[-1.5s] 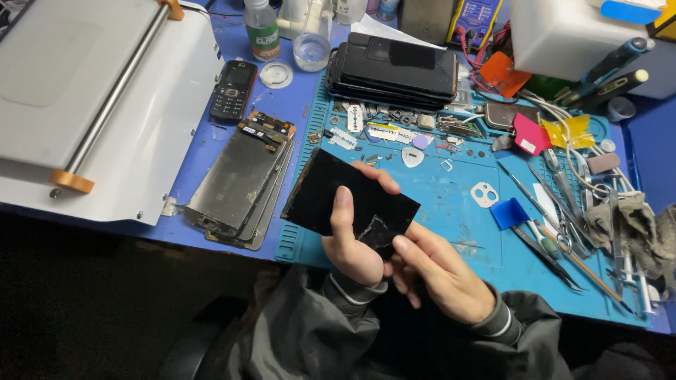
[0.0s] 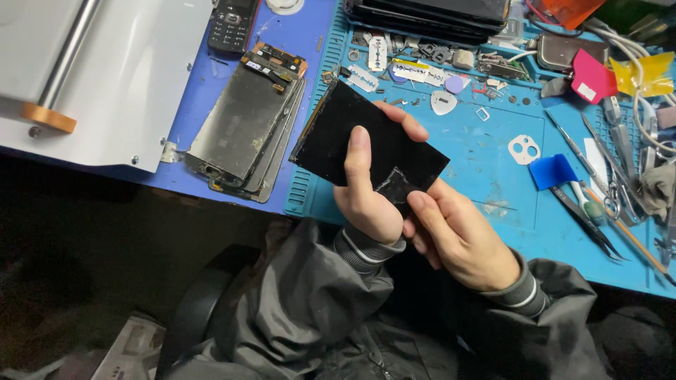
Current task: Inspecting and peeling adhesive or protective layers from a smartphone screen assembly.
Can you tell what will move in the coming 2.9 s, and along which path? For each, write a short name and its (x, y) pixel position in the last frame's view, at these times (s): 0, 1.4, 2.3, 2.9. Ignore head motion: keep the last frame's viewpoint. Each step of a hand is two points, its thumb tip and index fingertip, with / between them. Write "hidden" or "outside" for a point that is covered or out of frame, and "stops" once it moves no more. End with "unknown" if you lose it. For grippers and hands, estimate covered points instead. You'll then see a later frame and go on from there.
right hand: (416, 197)/(412, 215) (417, 219)/(412, 226) (432, 189)/(422, 206) (424, 195)/(426, 215)

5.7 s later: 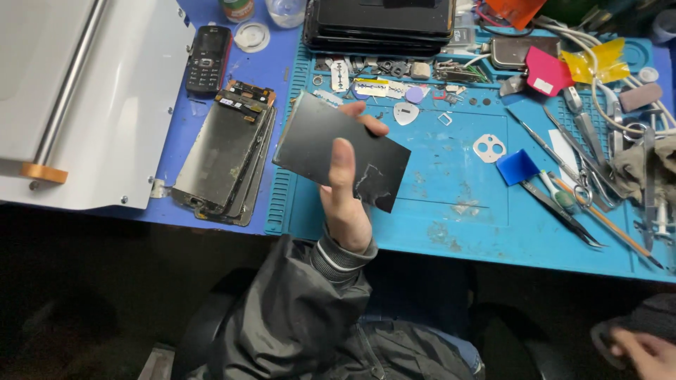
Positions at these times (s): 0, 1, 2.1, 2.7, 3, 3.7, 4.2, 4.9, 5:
black smartphone screen panel: (342, 152) (367, 165) (368, 161) (368, 160) (370, 164) (374, 166) (369, 165) (362, 160) (364, 161)
left hand: (343, 143)/(363, 109) (352, 146)/(390, 133) (359, 134)/(385, 127) (364, 135)/(393, 132) (369, 134)/(391, 131) (384, 140)/(401, 135) (381, 139)/(397, 135) (365, 127)/(388, 136) (369, 130)/(388, 133)

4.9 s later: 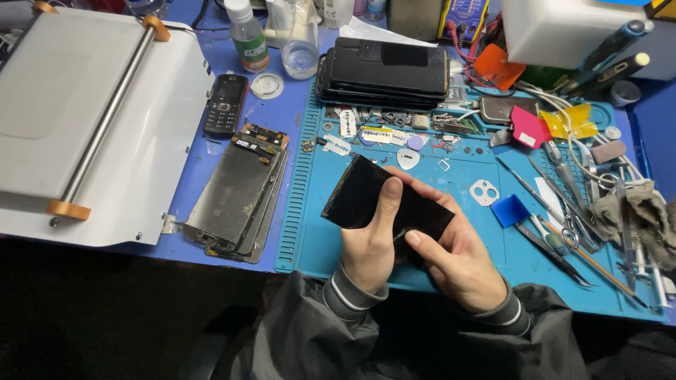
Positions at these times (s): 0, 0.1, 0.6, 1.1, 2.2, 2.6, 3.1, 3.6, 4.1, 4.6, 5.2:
black smartphone screen panel: (388, 208) (389, 209) (385, 208) (386, 208) (380, 208) (376, 206) (380, 204) (383, 206) (375, 203) (378, 206) (391, 200)
left hand: (396, 180)/(414, 188) (399, 183)/(414, 185) (390, 177)/(410, 186) (388, 177)/(410, 188) (381, 178)/(399, 182) (375, 170)/(399, 183) (385, 167)/(407, 181) (392, 176)/(404, 179) (373, 167)/(399, 183) (377, 166)/(402, 184) (381, 172)/(404, 172)
right hand: (412, 233)/(406, 183) (421, 227)/(411, 187) (405, 232)/(404, 181) (407, 225)/(406, 184) (415, 227)/(405, 186) (405, 234)/(403, 197) (409, 227)/(405, 193) (426, 217)/(399, 181) (400, 241)/(398, 185) (401, 230)/(398, 183) (428, 215)/(419, 213)

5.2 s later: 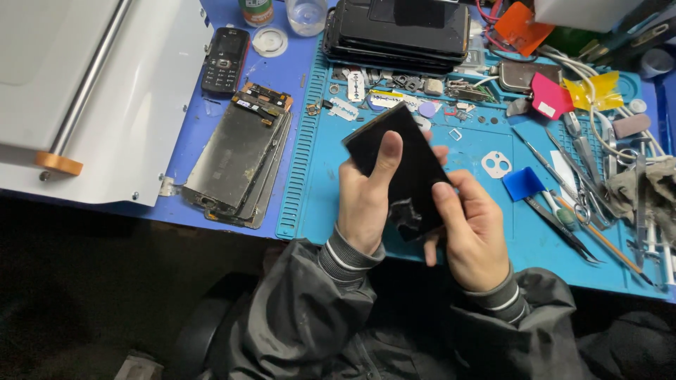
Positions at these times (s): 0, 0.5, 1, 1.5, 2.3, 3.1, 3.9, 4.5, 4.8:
black smartphone screen panel: (401, 171) (470, 149) (489, 149) (490, 155) (483, 157) (489, 163) (486, 161) (492, 162) (483, 161)
left hand: (394, 138)/(417, 141) (452, 169)/(425, 176) (440, 157)/(437, 143) (458, 175)/(447, 151) (443, 163)/(426, 162) (448, 163)/(441, 152) (449, 165)/(431, 162) (448, 166)/(437, 154) (433, 155)/(428, 159)
right hand: (439, 188)/(430, 186) (474, 179)/(477, 186) (478, 176)/(474, 180) (470, 185)/(477, 159) (467, 185)/(472, 157) (474, 183)/(469, 217) (477, 189)/(465, 194) stops

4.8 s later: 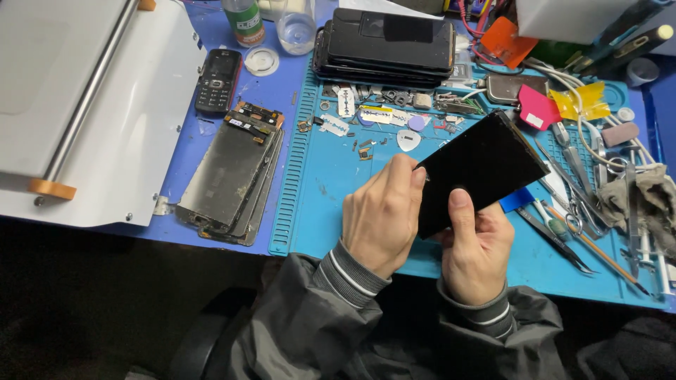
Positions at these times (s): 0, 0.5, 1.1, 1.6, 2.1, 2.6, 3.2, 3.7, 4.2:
right hand: (464, 202)/(454, 204) (454, 200)/(448, 217) (459, 197)/(454, 220) (459, 202)/(454, 223) (464, 203)/(454, 207) (463, 200)/(455, 202) (462, 200)/(455, 214) (463, 203)/(454, 210) (460, 203)/(451, 217)

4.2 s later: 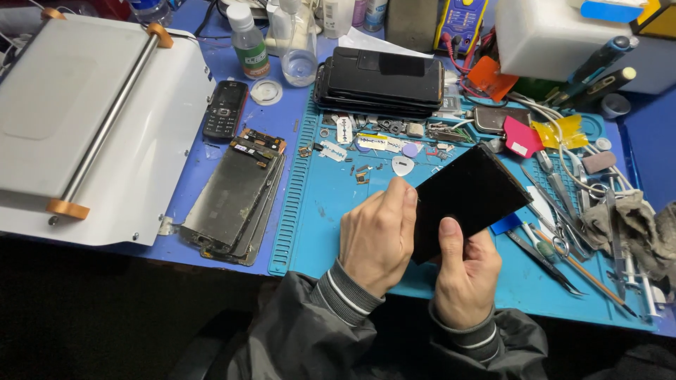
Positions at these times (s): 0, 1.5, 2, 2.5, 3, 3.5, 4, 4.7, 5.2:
black smartphone screen panel: (458, 204) (464, 209) (461, 200) (456, 203) (454, 207) (459, 204) (459, 204) (474, 207) (458, 211)
left hand: (412, 193)/(404, 204) (416, 195)/(409, 212) (426, 203)/(424, 191) (401, 188)/(405, 210) (407, 193)/(407, 204) (420, 198)/(411, 206) (421, 200)/(417, 202) (434, 214)/(420, 203) (380, 187)/(389, 172)
right hand: (451, 223)/(444, 237) (452, 229)/(445, 240) (462, 213)/(457, 199) (452, 220)/(447, 227) (449, 223)/(442, 231) (454, 222)/(448, 226) (456, 222)/(447, 216) (458, 225)/(460, 224) (455, 220)/(453, 210)

